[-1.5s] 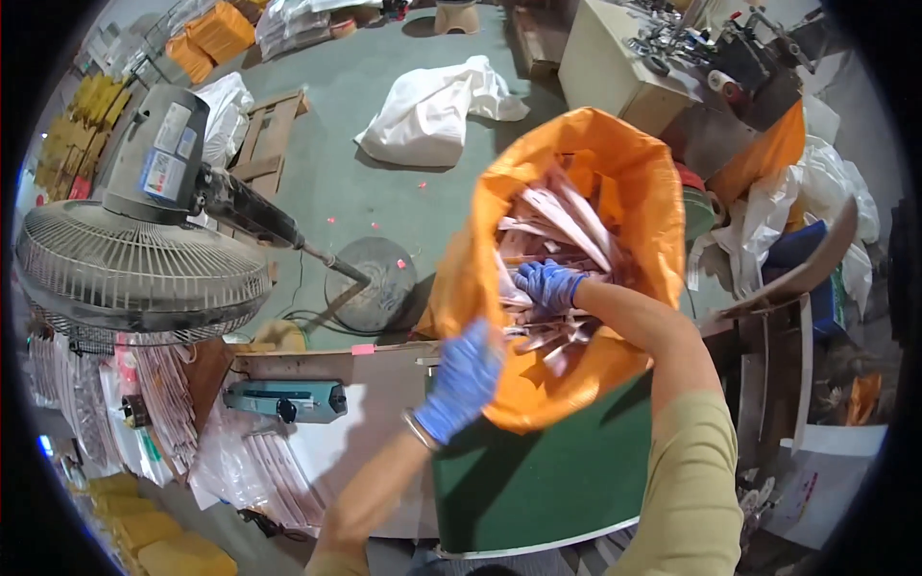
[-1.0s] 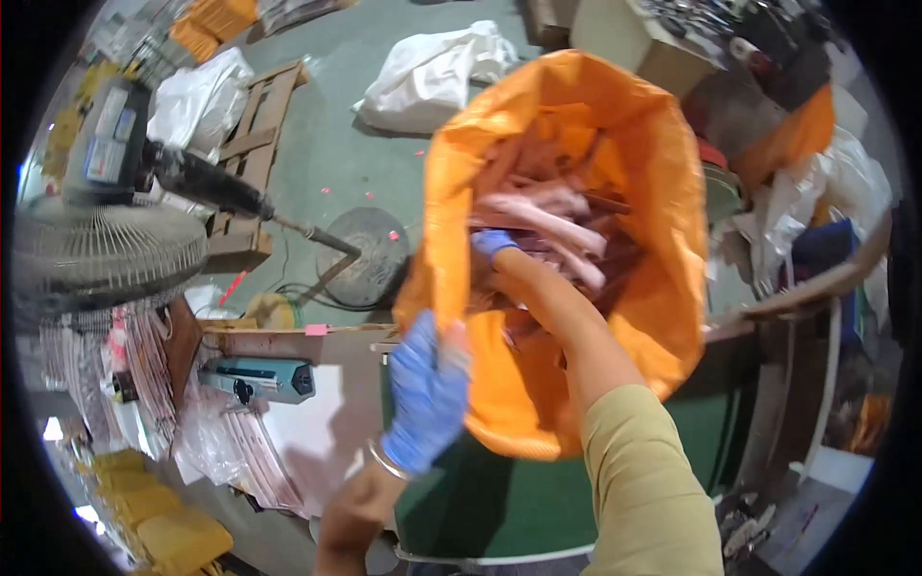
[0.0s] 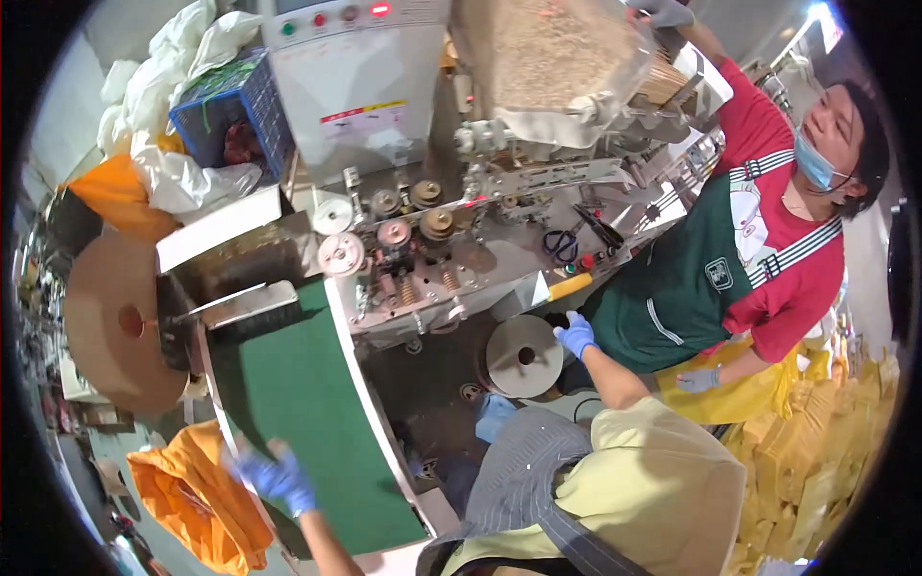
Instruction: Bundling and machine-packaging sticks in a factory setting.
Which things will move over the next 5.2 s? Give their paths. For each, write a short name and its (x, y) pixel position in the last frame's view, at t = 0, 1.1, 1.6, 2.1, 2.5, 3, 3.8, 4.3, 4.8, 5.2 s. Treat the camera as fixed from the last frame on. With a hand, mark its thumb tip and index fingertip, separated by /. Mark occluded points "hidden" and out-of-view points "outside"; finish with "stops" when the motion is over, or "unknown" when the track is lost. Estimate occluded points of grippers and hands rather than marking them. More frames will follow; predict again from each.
pink and white stick wrappers: hidden hidden hidden hidden hidden hidden (295, 344) (296, 341) (273, 356) (438, 455)
left hand: (264, 440)/(237, 434) (521, 211)/(510, 204) (499, 224)/(494, 222) (521, 216)/(518, 213) (440, 405)/(421, 387) (391, 498)/(364, 498) (348, 416)/(331, 424) (345, 419)/(321, 430) (342, 415)/(320, 421) (467, 466)/(461, 458)
right hand: (558, 328)/(570, 314) (555, 299)/(565, 277) (552, 297)/(559, 276) (562, 296)/(572, 271) (563, 297)/(571, 270) (547, 282)/(567, 266) (515, 293)/(505, 273) (306, 332)/(308, 307) (319, 362)/(315, 355) (465, 455)/(465, 454)

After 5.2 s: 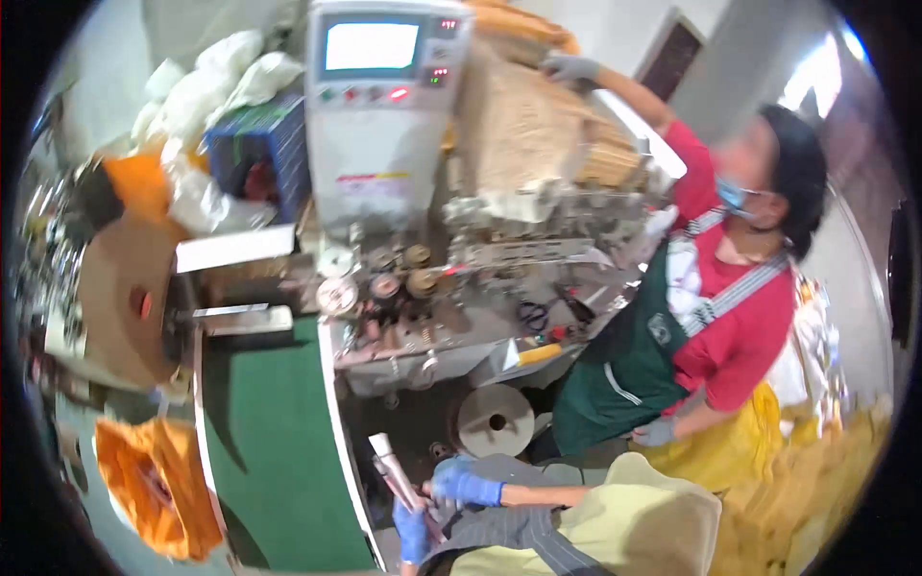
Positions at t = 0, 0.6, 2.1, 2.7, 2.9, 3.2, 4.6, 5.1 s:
pink and white stick wrappers: (401, 482) (410, 400) (455, 348) (501, 358) (474, 367) (458, 347) (433, 293) (436, 291)
few bamboo sticks: hidden hidden hidden (574, 332) (659, 249) (618, 83) hidden hidden
left hand: (426, 496)/(422, 489) (407, 447)/(410, 448) (450, 396)/(439, 387) (487, 378)/(489, 371) (466, 408)/(455, 386) (455, 385)/(443, 371) (404, 314)/(418, 309) (412, 312)/(424, 301)
right hand: (426, 486)/(426, 486) (447, 340)/(448, 336) (485, 314)/(481, 304) (581, 111)/(575, 104) (565, 49)/(560, 42) (612, 94)/(610, 75) (568, 111)/(565, 102) (569, 112)/(569, 109)

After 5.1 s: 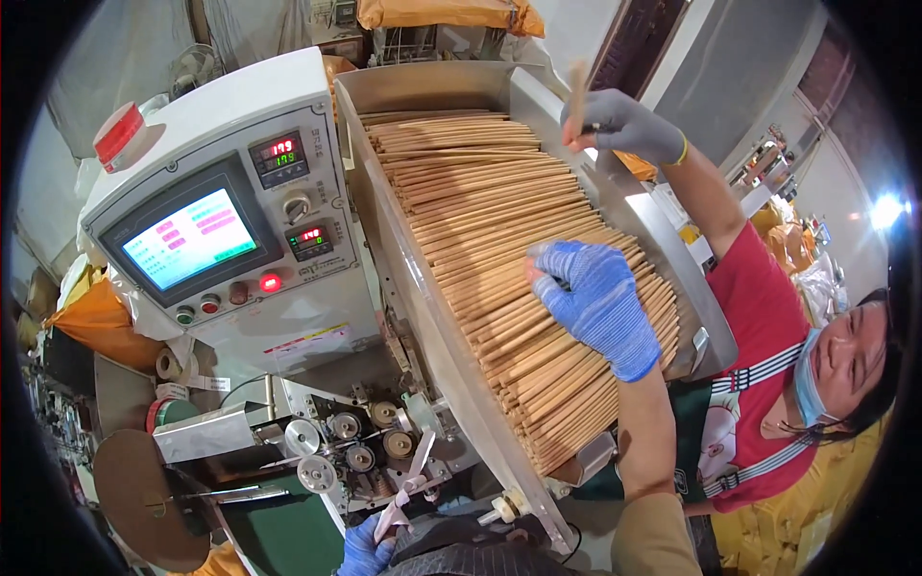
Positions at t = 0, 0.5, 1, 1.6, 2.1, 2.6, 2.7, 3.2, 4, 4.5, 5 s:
pink and white stick wrappers: (405, 490) (390, 496) (368, 503) (349, 504) (207, 555) hidden hidden hidden hidden hidden hidden
left hand: (387, 533)/(395, 519) (375, 540)/(374, 522) (372, 550)/(369, 532) (347, 549)/(353, 538) outside outside outside (461, 533)/(459, 504) (659, 542)/(661, 536) (749, 481)/(758, 472) (756, 393)/(757, 388)
right hand: (541, 272)/(540, 258) (573, 333)/(566, 299) (613, 384)/(603, 367) (593, 355)/(592, 306) (723, 409)/(727, 385) (618, 492)/(618, 466) (577, 533)/(574, 513) outside (727, 560)/(731, 556) (749, 527)/(752, 524) (785, 455)/(787, 451)

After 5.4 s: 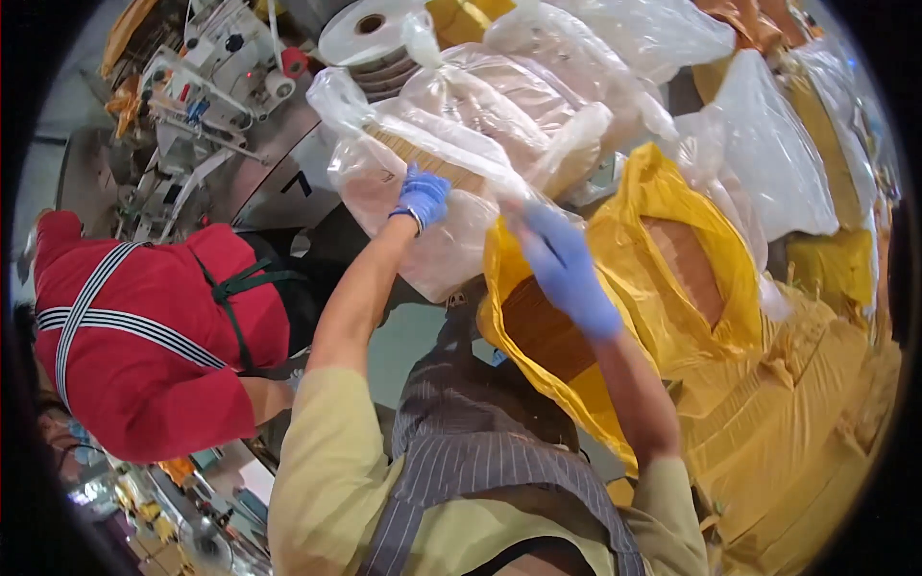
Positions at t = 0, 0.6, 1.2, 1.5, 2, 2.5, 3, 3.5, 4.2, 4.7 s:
white plastic bag of sticks: (418, 194) (425, 202) (439, 193) stops
bundle of pale bamboo sticks: hidden hidden hidden hidden hidden (398, 213) (484, 206) (510, 305) (514, 311) (514, 315)
bundle of brownish bamboo sticks: hidden hidden hidden hidden (691, 309) (675, 306) (651, 230) (567, 308) (569, 314) (569, 319)
left hand: (441, 201)/(442, 193) (401, 219)/(401, 197) (417, 218)/(392, 175) (397, 214)/(377, 173) (397, 209)/(382, 173) (402, 230)/(391, 210) (490, 258)/(492, 234) (531, 345)/(533, 314) (539, 347)/(538, 319) (538, 357)/(540, 323)
right hand: (529, 230)/(515, 204) (474, 220)/(466, 181) (703, 290)/(720, 293) (646, 328)/(647, 340) (668, 308)/(690, 327) (660, 326)/(662, 323) (642, 249)/(636, 233) (560, 322)/(546, 308) (553, 325)/(547, 320) (550, 335)/(544, 324)

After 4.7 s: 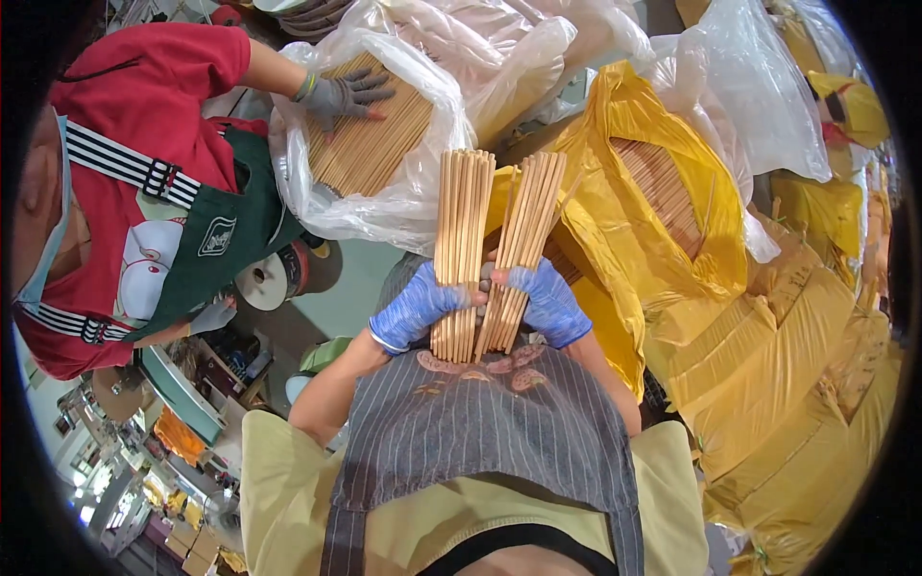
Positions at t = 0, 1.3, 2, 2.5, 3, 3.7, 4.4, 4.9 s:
bundle of pale bamboo sticks: (460, 253) (452, 274) (475, 283) (474, 279) (468, 276) (291, 63) (294, 150) (305, 157)
bundle of brownish bamboo sticks: (521, 252) (541, 298) (550, 314) (546, 310) (545, 308) (744, 272) (683, 261) (674, 236)
left hand: (487, 298)/(491, 258) (456, 290)/(461, 252) (478, 295)/(480, 260) (477, 295)/(482, 260) (472, 290)/(482, 260) (378, 134)/(369, 102) (327, 181)/(325, 179) (348, 163)/(347, 162)
right hand: (501, 272)/(497, 258) (479, 290)/(483, 270) (486, 291)/(497, 273) (491, 291)/(500, 266) (492, 293)/(503, 265) (712, 241)/(706, 225) (659, 249)/(665, 251) (663, 232)/(678, 244)

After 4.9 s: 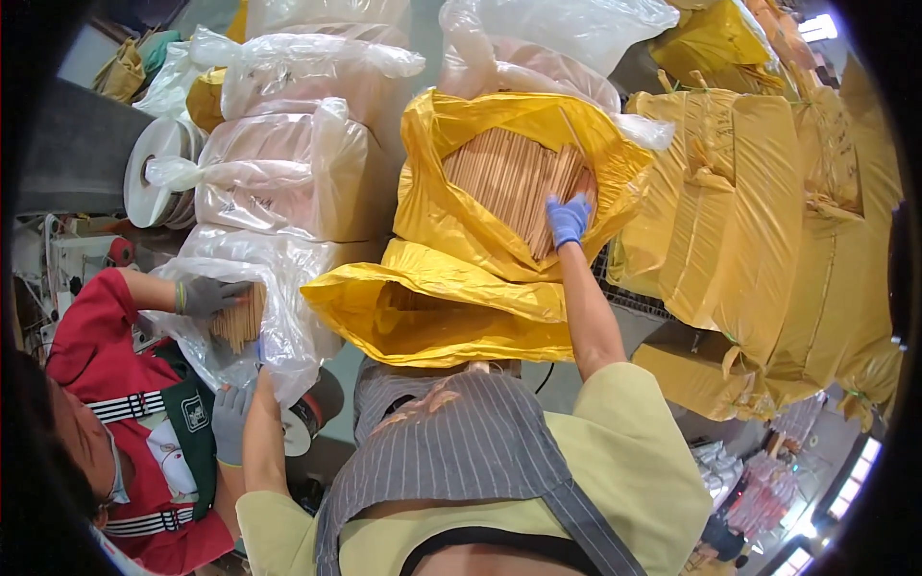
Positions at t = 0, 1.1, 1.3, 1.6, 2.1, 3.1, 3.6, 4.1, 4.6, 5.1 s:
full yellow sack of sticks: (516, 184) (534, 199) (546, 206) (551, 195) (546, 202) outside hidden hidden hidden hidden
left hand: (275, 310)/(275, 309) (491, 282)/(495, 277) (487, 313)/(491, 304) (511, 260)/(514, 250) (523, 294)/(529, 282) (359, 541)/(351, 541) (316, 549)/(310, 546) (269, 538)/(260, 534) (178, 439)/(169, 433) (167, 433)/(163, 428)
right hand: (558, 196)/(582, 195) (570, 188)/(579, 176) (549, 210)/(562, 208) (561, 213)/(583, 207) (608, 140)/(618, 121) (306, 546)/(296, 546) (133, 445)/(119, 442) (204, 420)/(197, 405) (110, 414)/(106, 405) (109, 373)/(106, 362)

